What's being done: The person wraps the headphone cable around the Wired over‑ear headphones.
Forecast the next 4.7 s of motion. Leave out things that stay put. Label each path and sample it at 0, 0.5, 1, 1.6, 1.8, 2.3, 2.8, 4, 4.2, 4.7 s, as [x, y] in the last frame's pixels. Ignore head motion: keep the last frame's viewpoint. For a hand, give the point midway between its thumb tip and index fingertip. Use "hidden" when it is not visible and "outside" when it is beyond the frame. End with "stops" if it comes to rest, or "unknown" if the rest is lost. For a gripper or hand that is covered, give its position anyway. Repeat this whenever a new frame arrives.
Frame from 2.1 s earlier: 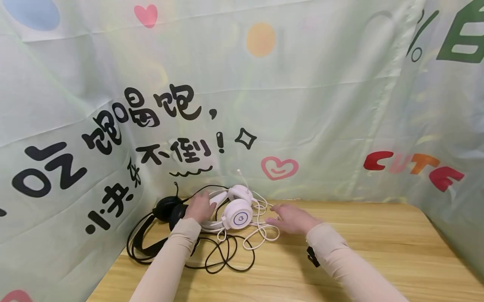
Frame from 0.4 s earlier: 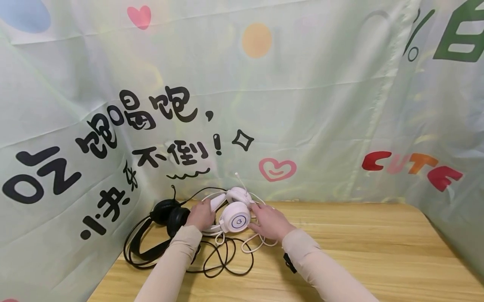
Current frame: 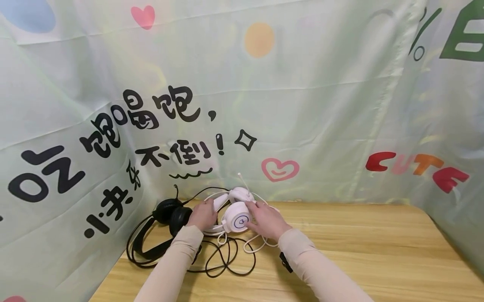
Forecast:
white over-ear headphones: [230, 212] [230, 214] [232, 214] [236, 215] [237, 215] [240, 217] [245, 219] [260, 224] [263, 226] [270, 230]
white headphone cable: [256, 240] [255, 241] [257, 242] [260, 244] [261, 245] [264, 247] [270, 250] [287, 261] [291, 263] [300, 267]
left hand: [217, 209] [219, 209] [220, 208] [217, 204] [216, 202] [216, 206] [220, 209] [235, 214] [239, 217] [245, 219]
right hand: [249, 215] [248, 214] [250, 217] [256, 219] [257, 221] [262, 224] [268, 227] [284, 235] [288, 236] [295, 240]

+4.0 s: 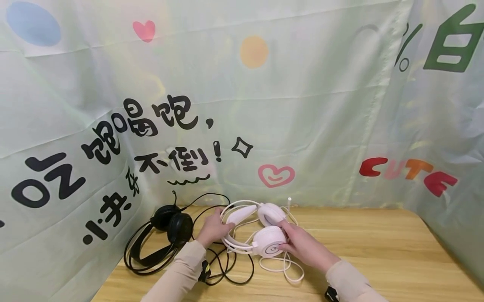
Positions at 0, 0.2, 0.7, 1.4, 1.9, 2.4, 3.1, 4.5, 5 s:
white over-ear headphones: [256, 229] [260, 231] [267, 235] [275, 240] [276, 242] [275, 244] [273, 245] [271, 243] [269, 242]
white headphone cable: [284, 265] [287, 267] [296, 271] [305, 281] [307, 283] [306, 285] stops
left hand: [233, 219] [236, 222] [242, 224] [251, 227] [252, 236] [247, 238] [251, 233] [251, 229] [245, 226]
right hand: [280, 239] [284, 240] [291, 244] [301, 253] [302, 256] [301, 257] [299, 257] [296, 261] [295, 261]

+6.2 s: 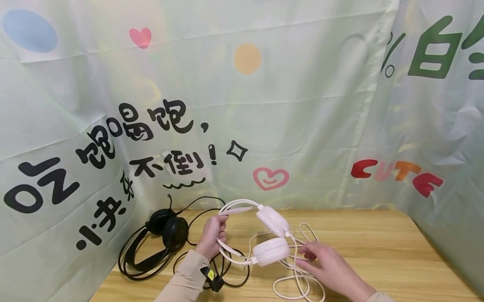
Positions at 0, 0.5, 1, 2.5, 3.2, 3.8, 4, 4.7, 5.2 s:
white over-ear headphones: [256, 234] [253, 232] [251, 231] [248, 238] [248, 235] [242, 228] [242, 229] [243, 229] [244, 221]
white headphone cable: [299, 273] [298, 268] [295, 266] [302, 253] [302, 252] [301, 251] [301, 251] [302, 249] [299, 247]
left hand: [230, 219] [227, 217] [224, 217] [222, 220] [222, 217] [215, 214] [214, 215] [217, 216] [218, 211]
right hand: [301, 261] [302, 268] [295, 269] [312, 242] [313, 242] [313, 245] [313, 243] [309, 232] [298, 215]

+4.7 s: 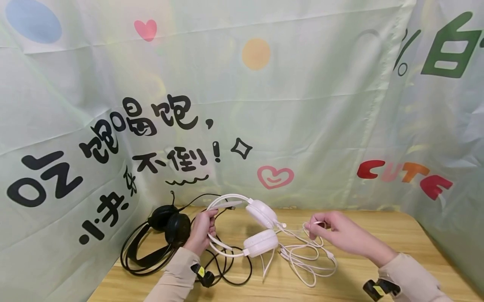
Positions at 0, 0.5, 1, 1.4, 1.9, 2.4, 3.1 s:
white over-ear headphones: [247, 227] [247, 220] [255, 220] [257, 220] [258, 210] [256, 201] [254, 196]
white headphone cable: [309, 252] [306, 250] [305, 253] [296, 252] [281, 253] [289, 240] [290, 240]
left hand: [220, 214] [221, 210] [230, 209] [234, 210] [232, 206] [227, 201] [222, 198]
right hand: [314, 233] [303, 216] [285, 214] [269, 209] [251, 219] [248, 231] [251, 243]

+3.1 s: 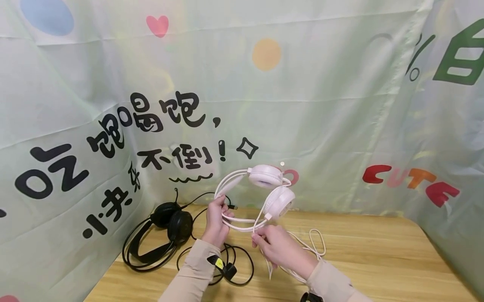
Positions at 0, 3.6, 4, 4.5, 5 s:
white over-ear headphones: [259, 196] [265, 236] [264, 241] [260, 241] [256, 238]
white headphone cable: [295, 242] [313, 249] [315, 243] [314, 236] [311, 228]
left hand: [227, 198] [233, 205] [238, 205] stops
right hand: [255, 244] [294, 229] [293, 229] [296, 223] [302, 217]

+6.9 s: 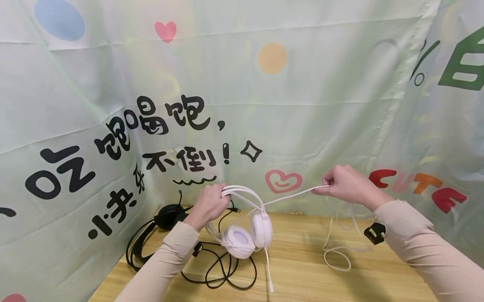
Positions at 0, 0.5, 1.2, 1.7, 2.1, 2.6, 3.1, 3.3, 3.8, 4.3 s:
white over-ear headphones: [244, 224] [246, 217] [245, 211] [244, 207] [243, 204] [244, 202] [243, 197] [243, 196] [245, 195] [248, 195]
white headphone cable: [333, 218] [338, 219] [337, 218] [335, 219] [339, 220] [338, 223] [335, 225] [333, 227] [330, 233] [320, 245]
left hand: [229, 199] [227, 194] [223, 190] [218, 188] [216, 186] [216, 185] [213, 185] [212, 184] [213, 184] [217, 184]
right hand: [327, 195] [330, 192] [326, 190] [321, 191] [319, 194] [315, 195] [308, 195] [304, 197] [295, 197] [283, 206]

